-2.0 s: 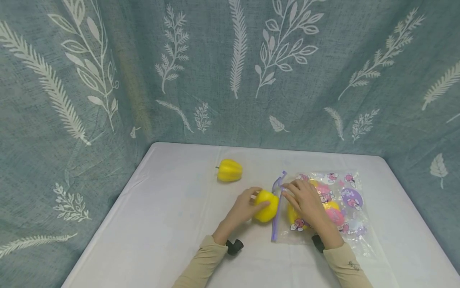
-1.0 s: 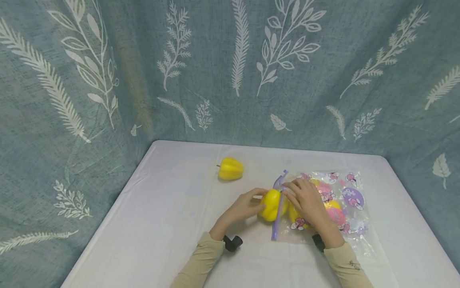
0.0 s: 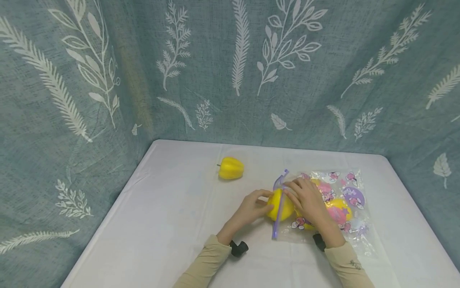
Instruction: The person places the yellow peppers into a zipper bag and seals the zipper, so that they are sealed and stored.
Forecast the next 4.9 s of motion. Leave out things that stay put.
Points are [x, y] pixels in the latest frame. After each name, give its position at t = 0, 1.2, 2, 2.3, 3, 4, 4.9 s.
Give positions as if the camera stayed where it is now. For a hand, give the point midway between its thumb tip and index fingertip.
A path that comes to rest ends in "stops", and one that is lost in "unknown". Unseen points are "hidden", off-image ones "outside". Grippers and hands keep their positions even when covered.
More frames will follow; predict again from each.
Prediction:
yellow bell pepper: [280, 206] [287, 211] [293, 215] [294, 216] [297, 218] [295, 215] [295, 215]
left hand: [263, 198] [268, 201] [272, 210] [273, 212] [274, 214] [273, 212] [268, 204]

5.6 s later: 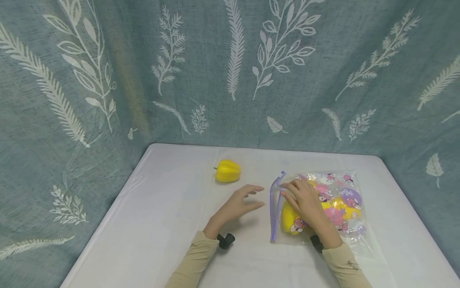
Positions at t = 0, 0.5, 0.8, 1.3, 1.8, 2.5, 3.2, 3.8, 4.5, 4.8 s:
yellow bell pepper: [228, 171] [228, 171] [228, 171] [230, 170] [229, 171] [230, 172] [231, 173] [235, 176] [243, 182] [247, 185]
left hand: [253, 195] [244, 185] [238, 178] [229, 169] [227, 167] [224, 167] [225, 168] [229, 170] [237, 175] [239, 179]

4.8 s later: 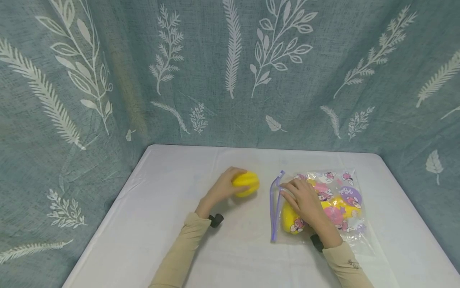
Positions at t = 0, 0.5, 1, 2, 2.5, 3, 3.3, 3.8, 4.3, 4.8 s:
yellow bell pepper: [246, 184] [252, 190] [260, 193] [268, 199] [272, 197] [272, 197] [273, 197] [276, 198] stops
left hand: [238, 178] [244, 183] [251, 186] [260, 190] [257, 193] [254, 193] [254, 194] [257, 194] [258, 194] [261, 194]

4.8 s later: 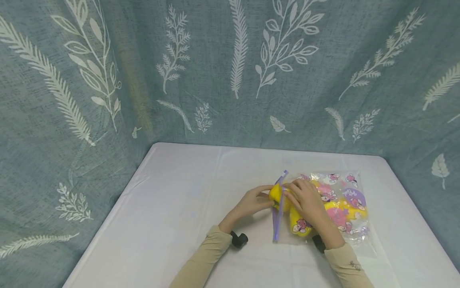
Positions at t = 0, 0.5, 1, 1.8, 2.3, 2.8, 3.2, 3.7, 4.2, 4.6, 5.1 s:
yellow bell pepper: [281, 198] [282, 198] [282, 196] [284, 195] [285, 194] [286, 194] [288, 192] [291, 191] [294, 192] hidden hidden
left hand: [264, 193] [262, 194] [263, 191] [263, 190] [264, 190] [266, 191] [269, 192] [271, 192] [274, 194] [275, 194] [271, 193]

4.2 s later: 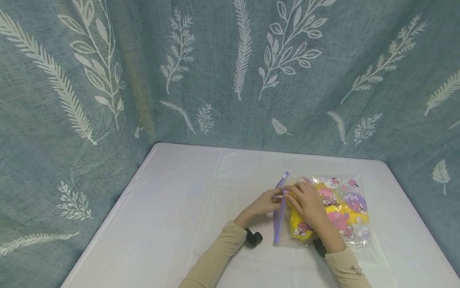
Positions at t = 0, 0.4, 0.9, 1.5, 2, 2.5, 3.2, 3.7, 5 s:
left hand: [276, 196] [276, 196] [272, 195] [271, 198] [270, 203] [269, 213] [269, 220] stops
right hand: [274, 191] [274, 191] [274, 191] [274, 190] [275, 189] [278, 185] [281, 175] [278, 171] [274, 165]

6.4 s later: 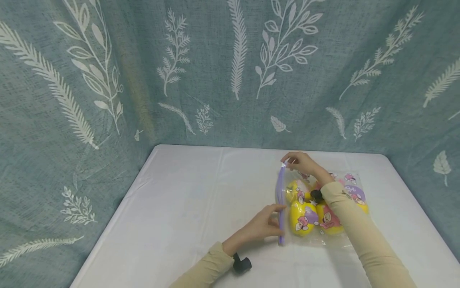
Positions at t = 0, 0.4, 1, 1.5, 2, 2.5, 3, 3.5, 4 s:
left hand: [274, 217] [273, 206] [272, 193] [270, 181] [270, 173] [271, 167] [272, 165] [272, 168] [272, 170]

